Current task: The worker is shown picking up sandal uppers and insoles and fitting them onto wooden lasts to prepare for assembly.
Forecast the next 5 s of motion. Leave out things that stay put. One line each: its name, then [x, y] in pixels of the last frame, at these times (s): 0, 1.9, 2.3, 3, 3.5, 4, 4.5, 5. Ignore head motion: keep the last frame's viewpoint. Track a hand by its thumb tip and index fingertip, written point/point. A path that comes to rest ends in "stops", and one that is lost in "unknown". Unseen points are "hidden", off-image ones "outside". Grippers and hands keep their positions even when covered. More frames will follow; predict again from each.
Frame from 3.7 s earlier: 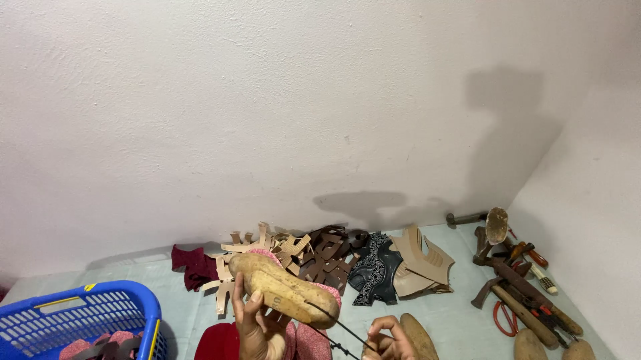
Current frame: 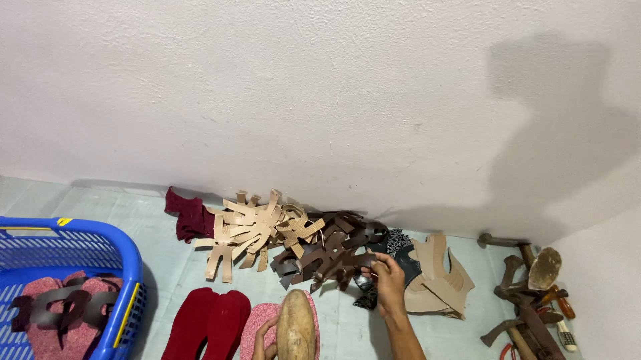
wooden shoe last with pink insole and black cord: [296, 330] [340, 354] outside outside outside outside outside outside
dark brown leather sandal upper: [355, 262] outside outside [342, 358] [341, 355] [346, 355] outside outside
left hand: [285, 349]/[273, 320] [301, 350]/[289, 322] [301, 358]/[277, 311] outside/[298, 320] outside/[312, 326] [315, 351]/[303, 310] [323, 350]/[315, 327] [323, 359]/outside
right hand: [375, 262]/[372, 256] outside/[370, 325] outside/[369, 329] outside/[370, 348] outside/[367, 334] outside/[371, 339] outside/[371, 352] outside

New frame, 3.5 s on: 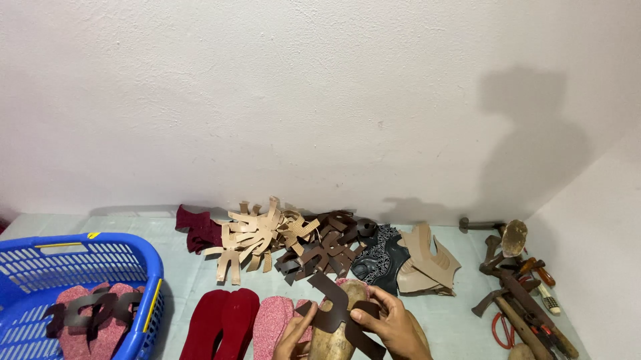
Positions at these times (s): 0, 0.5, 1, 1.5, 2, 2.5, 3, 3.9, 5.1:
wooden shoe last with pink insole and black cord: [337, 324] [344, 327] [345, 334] [349, 335] [344, 340] [343, 340] [343, 341] [337, 344] [337, 353]
dark brown leather sandal upper: [335, 317] [341, 320] [340, 332] [340, 343] [337, 351] [338, 351] [338, 352] [341, 350] outside
left hand: [320, 340]/[311, 304] [316, 325]/[304, 297] [317, 301]/[311, 291] [317, 307]/[313, 311] [317, 315]/[310, 317] [326, 319]/[319, 320] [324, 325]/[333, 313] [332, 317]/[334, 328] [327, 325]/[333, 341]
right hand: [353, 312]/[354, 294] [357, 314]/[357, 298] [357, 325]/[358, 307] [357, 334]/[355, 314] [353, 344]/[350, 322] [352, 342]/[352, 323] [351, 345]/[353, 326] [351, 341]/[365, 329] [358, 330]/[360, 338]

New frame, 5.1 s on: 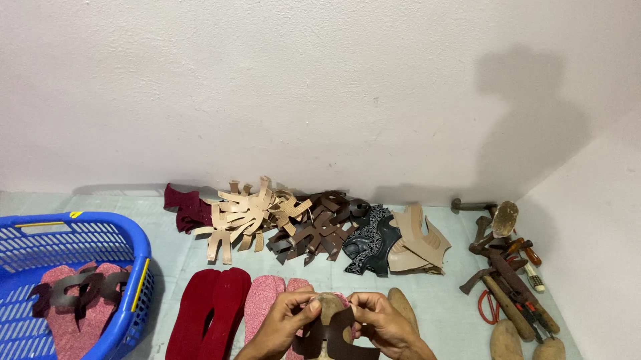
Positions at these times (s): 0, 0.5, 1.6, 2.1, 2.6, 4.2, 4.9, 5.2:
wooden shoe last with pink insole and black cord: [329, 330] [326, 329] [304, 326] [299, 332] [304, 335] [291, 342] [334, 336] [324, 288]
dark brown leather sandal upper: [333, 338] [328, 334] [308, 327] [305, 339] [314, 341] [284, 331] [295, 333] [298, 322]
left hand: [319, 303]/[325, 318] [314, 297]/[331, 297] [301, 304]/[304, 302] [296, 324]/[300, 312] [298, 337]/[309, 324] [282, 318]/[285, 318] [299, 325]/[306, 325] [279, 300]/[296, 300]
right hand: [350, 307]/[352, 315] [344, 316]/[330, 312] [356, 320]/[349, 326] [357, 339]/[366, 342] [344, 331]/[352, 336] [322, 359]/[317, 341] outside/[348, 318] [364, 294]/[370, 266]

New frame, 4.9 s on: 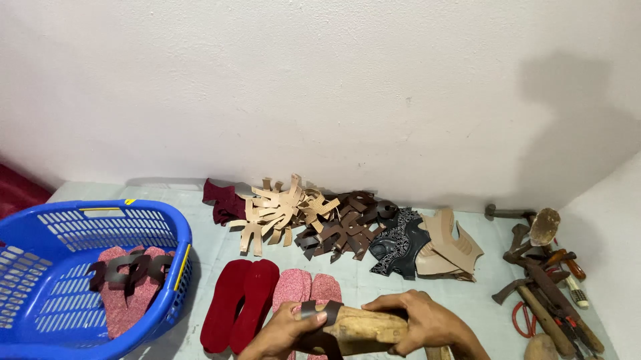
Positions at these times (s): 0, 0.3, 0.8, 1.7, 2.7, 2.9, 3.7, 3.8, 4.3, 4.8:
wooden shoe last with pink insole and black cord: [356, 328] [347, 282] [338, 268] [349, 271] [355, 269] [354, 272] [357, 339] [357, 341] [331, 331] [362, 356]
dark brown leather sandal upper: [317, 322] [320, 312] [318, 305] [325, 316] [335, 317] [331, 315] [307, 336] [307, 335] [295, 330] [334, 344]
left hand: [321, 314]/[328, 316] [303, 289]/[319, 291] [297, 287]/[315, 282] [305, 293]/[329, 292] [313, 299]/[334, 295] [312, 295]/[328, 288] [310, 339]/[314, 325] [310, 341]/[315, 327] [298, 333]/[297, 324] [336, 346]/[341, 340]
right hand: [399, 355]/[369, 311] [387, 288]/[394, 260] [352, 301]/[354, 304] [362, 312]/[364, 312] [365, 301]/[390, 302] [365, 302]/[387, 306] [408, 328]/[397, 318] [404, 331]/[400, 318] [450, 327]/[441, 306] outside/[376, 338]

